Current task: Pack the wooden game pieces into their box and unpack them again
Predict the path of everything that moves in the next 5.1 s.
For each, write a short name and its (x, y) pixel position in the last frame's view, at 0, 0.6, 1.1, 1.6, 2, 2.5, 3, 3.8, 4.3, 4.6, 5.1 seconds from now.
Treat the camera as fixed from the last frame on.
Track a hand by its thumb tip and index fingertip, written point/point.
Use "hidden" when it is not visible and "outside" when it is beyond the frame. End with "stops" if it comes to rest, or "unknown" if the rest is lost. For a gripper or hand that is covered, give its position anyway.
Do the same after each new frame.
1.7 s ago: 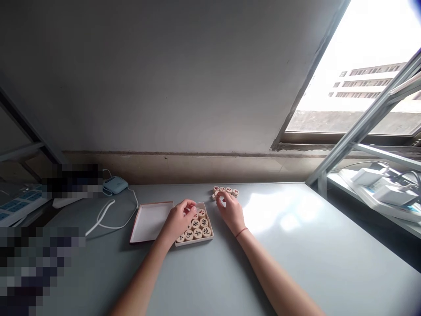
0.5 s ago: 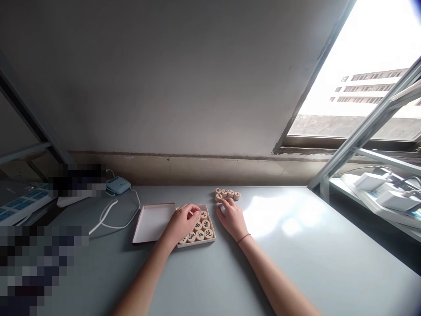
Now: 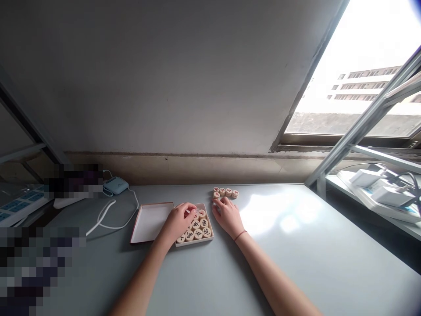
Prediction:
round wooden chess piece: hidden hidden (198, 208) (226, 201) (224, 199) (223, 197) (223, 197) hidden hidden hidden hidden
round wooden chess piece: hidden hidden hidden hidden hidden hidden (201, 209) (224, 196) stops
left hand: (195, 209)/(197, 212) (184, 209)/(187, 215) (197, 207)/(196, 207) (188, 210)/(190, 213) (187, 213)/(190, 219) (186, 212)/(188, 215) (200, 207)/(199, 210) (198, 206)/(199, 206) (193, 208)/(196, 208) (193, 213)/(195, 218) (197, 209)/(198, 210)
right hand: (216, 206)/(213, 202) (215, 207)/(212, 207) (205, 216)/(201, 205) (226, 202)/(224, 202) (226, 205)/(222, 199) (223, 204)/(220, 197) (205, 217)/(200, 212) (226, 199)/(223, 196) (228, 200)/(224, 194) (213, 208)/(210, 204) (209, 213)/(205, 209)

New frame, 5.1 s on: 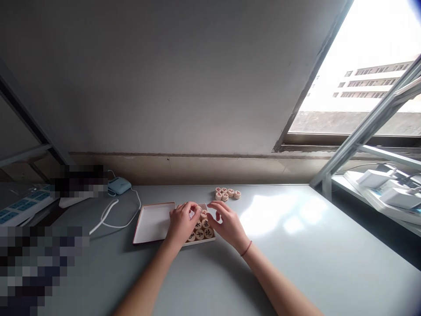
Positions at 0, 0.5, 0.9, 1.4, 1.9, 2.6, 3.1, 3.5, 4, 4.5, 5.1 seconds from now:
round wooden chess piece: (199, 209) (228, 199) (231, 200) (231, 198) (231, 198) hidden hidden hidden hidden hidden hidden
round wooden chess piece: hidden hidden hidden hidden (205, 209) (232, 198) stops
left hand: (198, 209)/(199, 211) (197, 210)/(199, 212) (195, 214)/(197, 218) (196, 211)/(198, 211) (203, 210)/(204, 208) (197, 209)/(199, 207) (196, 210)/(199, 208) (196, 210)/(198, 208) (198, 215)/(200, 220) (202, 213)/(203, 215) (203, 212)/(204, 213)
right hand: (210, 213)/(206, 209) (228, 202)/(225, 202) (234, 203)/(231, 204) (231, 202)/(228, 196) (209, 217)/(203, 213) (234, 201)/(231, 199) (235, 201)/(232, 197) (235, 201)/(233, 198) (210, 211)/(209, 213) (210, 210)/(208, 215) (210, 214)/(204, 211)

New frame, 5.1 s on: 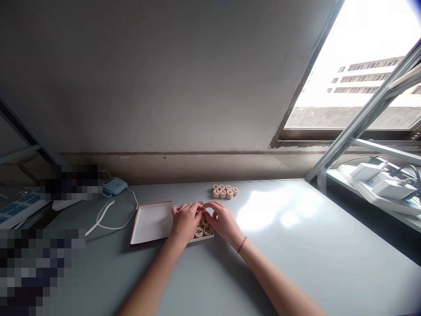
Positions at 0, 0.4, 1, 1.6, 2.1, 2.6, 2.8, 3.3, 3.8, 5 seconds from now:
round wooden chess piece: (203, 209) (213, 199) (237, 198) (237, 197) (237, 196) (237, 196) (237, 196) hidden hidden hidden
round wooden chess piece: hidden hidden hidden hidden hidden (202, 207) (202, 209) (237, 196) stops
left hand: (201, 210)/(202, 211) (201, 208)/(202, 203) (195, 209)/(198, 205) (195, 210)/(198, 207) (195, 210)/(197, 215) (201, 209)/(202, 211) (200, 205)/(202, 206) (197, 205)/(199, 204) (194, 205)/(197, 204) (183, 223)/(179, 225)
right hand: (208, 212)/(202, 209) (217, 202)/(213, 202) (242, 203)/(236, 200) (241, 202)/(235, 198) (216, 208)/(211, 208) (210, 212)/(203, 207) (206, 212)/(201, 207) (238, 195)/(239, 196) (239, 196)/(238, 196) (203, 210)/(205, 219)

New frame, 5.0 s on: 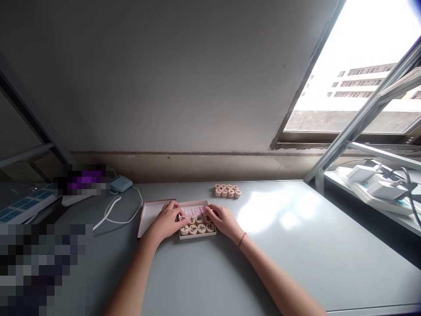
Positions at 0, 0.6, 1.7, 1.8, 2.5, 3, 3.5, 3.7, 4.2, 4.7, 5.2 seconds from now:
round wooden chess piece: (181, 217) (199, 211) (219, 200) (219, 200) hidden hidden (219, 201) hidden hidden hidden hidden
round wooden chess piece: hidden hidden (182, 219) (182, 219) (187, 205) (210, 206) (220, 198) stops
left hand: (187, 219)/(183, 221) (202, 212)/(199, 210) (184, 216)/(184, 223) (184, 217)/(184, 224) (189, 207)/(190, 206) (198, 209)/(199, 205) (195, 209)/(198, 207) (195, 210)/(198, 209) (191, 211)/(193, 215) (193, 217)/(192, 222) (200, 209)/(200, 208)
right hand: (206, 208)/(207, 216) (205, 214)/(199, 209) (223, 208)/(219, 202) (223, 208)/(220, 202) (210, 210)/(208, 203) (211, 208)/(209, 206) (221, 200)/(220, 201) (221, 202)/(219, 200) (217, 203)/(215, 198) (211, 210)/(207, 205) (203, 218)/(199, 212)

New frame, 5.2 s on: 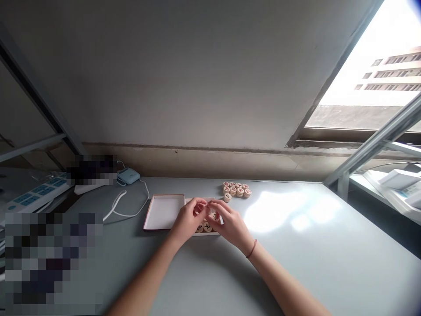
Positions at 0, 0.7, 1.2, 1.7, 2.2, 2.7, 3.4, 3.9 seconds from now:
round wooden chess piece: (206, 208) (234, 206) (235, 201) hidden hidden hidden hidden hidden
round wooden chess piece: hidden hidden hidden hidden (200, 205) (224, 199) (236, 198) (235, 196)
left hand: (207, 206)/(207, 206) (196, 212)/(198, 216) (197, 214)/(196, 218) (196, 214)/(195, 221) (202, 206)/(200, 209) (209, 208)/(208, 208) (204, 207)/(206, 206) (205, 216)/(205, 220)
right hand: (210, 216)/(205, 209) (237, 208)/(237, 210) (240, 207)/(235, 201) (228, 207)/(226, 202) (215, 212)/(213, 200) (225, 203)/(224, 201) (236, 200)/(235, 198) (217, 210)/(215, 207)

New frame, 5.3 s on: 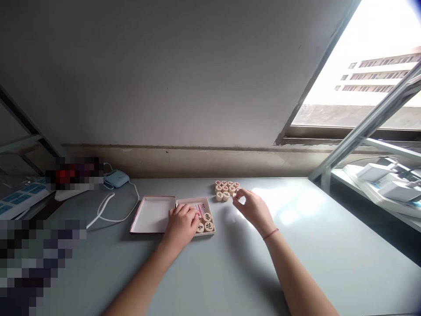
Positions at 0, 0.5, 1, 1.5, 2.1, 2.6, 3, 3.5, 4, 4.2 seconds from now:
round wooden chess piece: hidden hidden (199, 210) (201, 211) (235, 197) (234, 196) (234, 196) (234, 196) (234, 196) hidden
round wooden chess piece: hidden hidden hidden hidden hidden hidden hidden (202, 204) (208, 209) (229, 195)
left hand: (195, 215)/(200, 218) (195, 215)/(198, 218) (196, 211)/(199, 212) (200, 209)/(202, 209) (197, 208)/(201, 208) (200, 210)/(203, 212) (208, 217)/(209, 220) (202, 208)/(205, 202) (202, 206)/(202, 201) (200, 206)/(199, 199)
right hand: (235, 198)/(235, 200) (237, 201)/(234, 202) (224, 200)/(222, 197) (208, 213)/(204, 212) (237, 199)/(236, 199) (228, 197)/(228, 196) (210, 209)/(210, 214) (212, 213)/(206, 207) (210, 211)/(206, 205) (226, 197)/(223, 195)

